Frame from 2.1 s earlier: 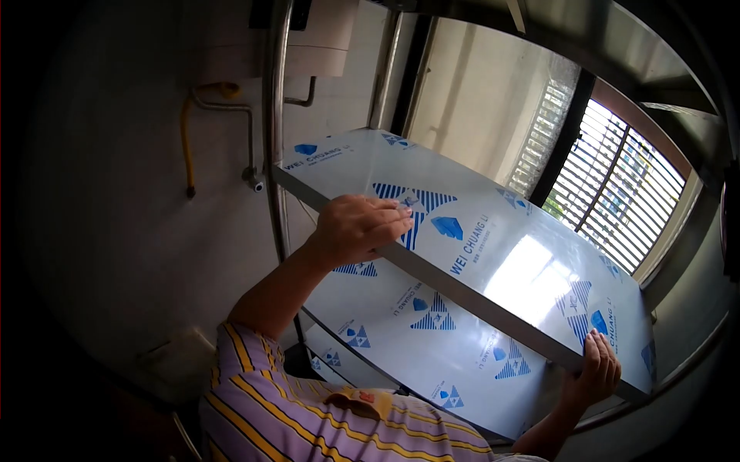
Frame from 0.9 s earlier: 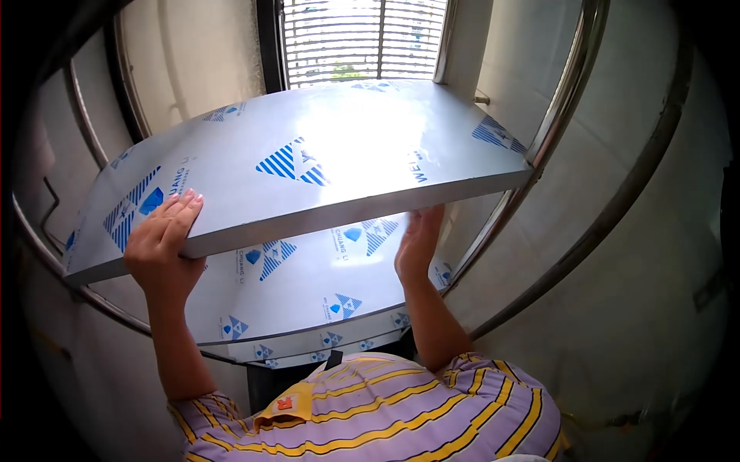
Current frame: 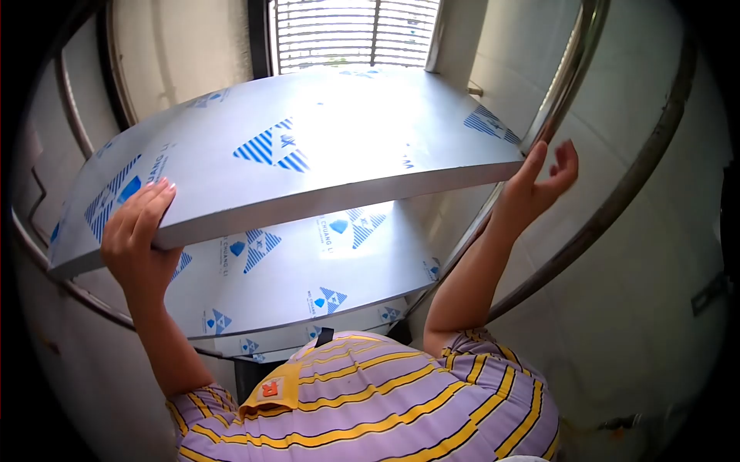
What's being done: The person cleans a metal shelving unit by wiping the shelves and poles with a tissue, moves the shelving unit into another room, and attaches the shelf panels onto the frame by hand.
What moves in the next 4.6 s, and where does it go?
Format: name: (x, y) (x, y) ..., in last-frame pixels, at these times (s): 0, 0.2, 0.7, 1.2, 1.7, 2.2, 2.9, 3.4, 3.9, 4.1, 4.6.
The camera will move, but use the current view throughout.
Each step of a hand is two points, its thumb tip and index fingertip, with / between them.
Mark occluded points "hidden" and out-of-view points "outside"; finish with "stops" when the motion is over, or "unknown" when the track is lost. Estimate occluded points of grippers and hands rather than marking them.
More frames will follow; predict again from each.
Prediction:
stainless steel shelving unit: (306, 191) (316, 187) (331, 178) (349, 156) (243, 183) (236, 179) (181, 191) (210, 193) (201, 211) stops
left hand: (178, 215)/(171, 192) (195, 219)/(177, 189) (251, 201)/(239, 183) (253, 209)/(237, 191) (245, 204)/(235, 195) (246, 195)/(235, 184) (235, 201)/(222, 188) (243, 209)/(231, 182) (245, 263)/(213, 184) (159, 263)/(117, 209) (91, 231)/(84, 228)
right hand: (538, 146)/(567, 144) (535, 126)/(540, 125) (541, 126)/(540, 127) (551, 136)/(548, 135) (531, 162)/(554, 142) (555, 181)/(578, 165) (586, 185)/(583, 186) (566, 186)/(611, 184) (308, 257)/(305, 247) (269, 252)/(267, 235) (175, 251)/(178, 243)

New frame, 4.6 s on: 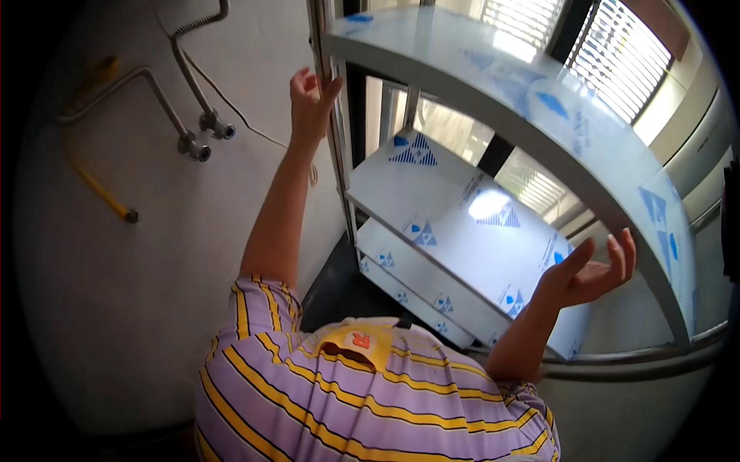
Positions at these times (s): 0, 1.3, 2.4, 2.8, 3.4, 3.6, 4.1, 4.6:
stainless steel shelving unit: (480, 202) (480, 202) (467, 171) (460, 186) (451, 163) (463, 144) (472, 120) (484, 121)
left hand: (339, 80)/(309, 69) (419, 39)/(408, 12) (332, 20)/(348, 7) (331, 21)/(350, 12) (311, 18)/(319, 3) (308, 14)/(323, 9) outside outside
right hand: (590, 237)/(608, 240) (635, 258)/(671, 246) (555, 180)/(610, 176) (566, 187)/(615, 180) (564, 198)/(620, 198) (564, 198)/(621, 198) (577, 188)/(631, 185) (584, 177)/(633, 176)

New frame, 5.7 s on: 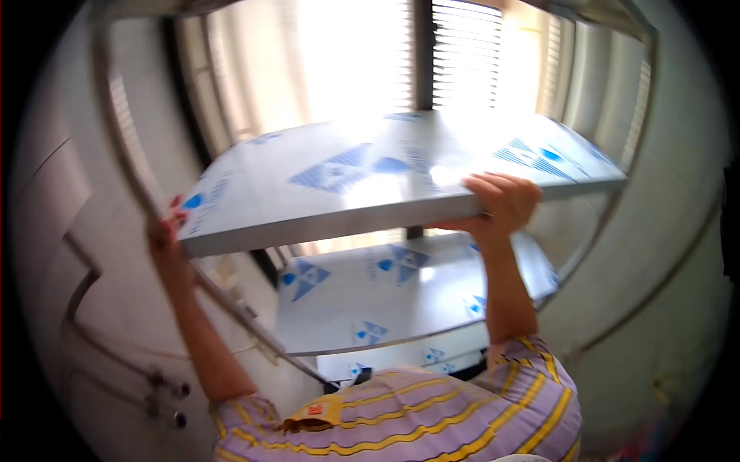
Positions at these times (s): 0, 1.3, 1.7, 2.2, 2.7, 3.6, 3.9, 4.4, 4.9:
stainless steel shelving unit: (393, 219) (378, 258) (388, 260) (422, 282) (419, 294) (419, 294) (419, 294) (419, 294) (451, 340)
left hand: (169, 214)/(176, 212) (215, 269)/(198, 265) (217, 269)/(198, 264) (266, 276)/(214, 266) (428, 337)/(424, 314) (510, 364)/(522, 342) (492, 363)/(499, 341) (486, 346)/(494, 330) (489, 343)/(496, 332)
right hand: (433, 221)/(470, 185) (429, 210)/(467, 181) (426, 217)/(467, 183) (438, 222)/(475, 185) (510, 288)/(509, 272) (556, 368)/(561, 353) (543, 362)/(547, 350) (509, 335)/(521, 325) (506, 337)/(524, 330)

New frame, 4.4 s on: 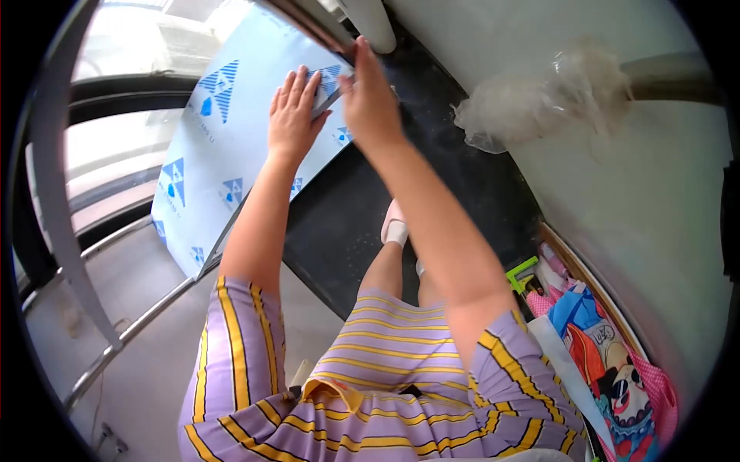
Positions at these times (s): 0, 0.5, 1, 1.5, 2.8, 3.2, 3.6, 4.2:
stainless steel shelving unit: (220, 144) (259, 131) (260, 138) (211, 145) (107, 202) (111, 189) (106, 189) (118, 179)
left hand: (324, 110)/(317, 73) (322, 105)/(325, 75) (324, 106)/(326, 76) (323, 138)/(320, 77) (111, 329)/(116, 311) (108, 310)/(111, 299) (108, 308)/(109, 296) (109, 303)/(118, 295)
right hand: (338, 78)/(365, 41) (331, 88)/(380, 50) (339, 90)/(381, 49) (343, 153)/(347, 113) (48, 214)/(74, 190) (75, 193)/(82, 180) (64, 216)/(70, 195) (68, 206)/(97, 178)

